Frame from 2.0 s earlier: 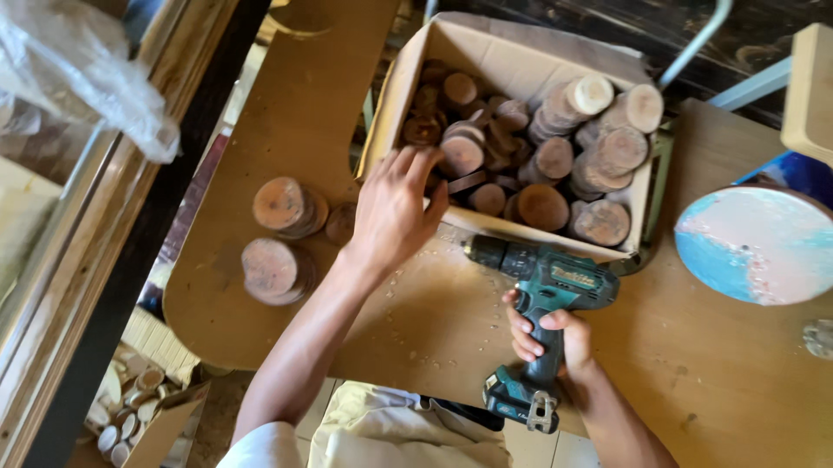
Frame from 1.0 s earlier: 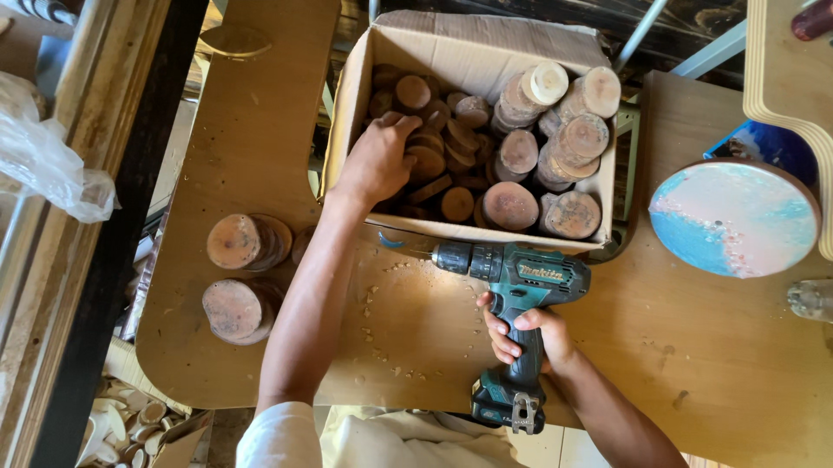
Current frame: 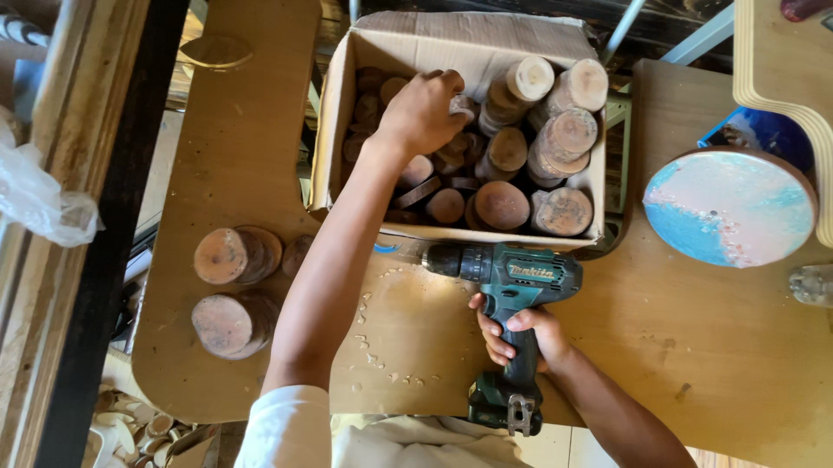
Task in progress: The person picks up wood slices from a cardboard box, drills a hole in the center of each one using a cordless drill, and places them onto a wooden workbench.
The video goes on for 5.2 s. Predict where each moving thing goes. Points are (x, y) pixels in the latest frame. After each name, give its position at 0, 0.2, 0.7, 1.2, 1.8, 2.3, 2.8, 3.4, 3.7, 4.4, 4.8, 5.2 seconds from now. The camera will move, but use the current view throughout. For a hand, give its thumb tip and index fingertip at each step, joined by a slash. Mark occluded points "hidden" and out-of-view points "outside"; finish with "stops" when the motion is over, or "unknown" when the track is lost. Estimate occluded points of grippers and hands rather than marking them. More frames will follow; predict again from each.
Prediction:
teal and black Makita cordless drill: (513, 286) (514, 284) (514, 288) (515, 292) (520, 298) (539, 329) (537, 319) stops
round wood slice with bark edge: (461, 108) (465, 106) (476, 98) (404, 236) (385, 249) (401, 255) (407, 253) (409, 254) (407, 253) stops
left hand: (467, 116)/(456, 95) (464, 114)/(457, 94) (461, 92)/(463, 86) (381, 235)/(410, 209) (372, 250)/(399, 226) (386, 258)/(410, 239) (398, 261)/(417, 238) (402, 264)/(417, 238) (402, 266)/(417, 240) (406, 273)/(412, 243) (404, 275)/(407, 240) (405, 276)/(407, 239)
right hand: (513, 326)/(474, 308) (512, 326)/(474, 307) (512, 328)/(473, 310) (514, 334)/(475, 309) (520, 334)/(483, 308) (529, 368)/(491, 335) (530, 355)/(492, 326) (532, 357)/(493, 328) (531, 358)/(493, 328) (535, 358)/(495, 331) (529, 354)/(498, 332) (528, 354)/(499, 332)

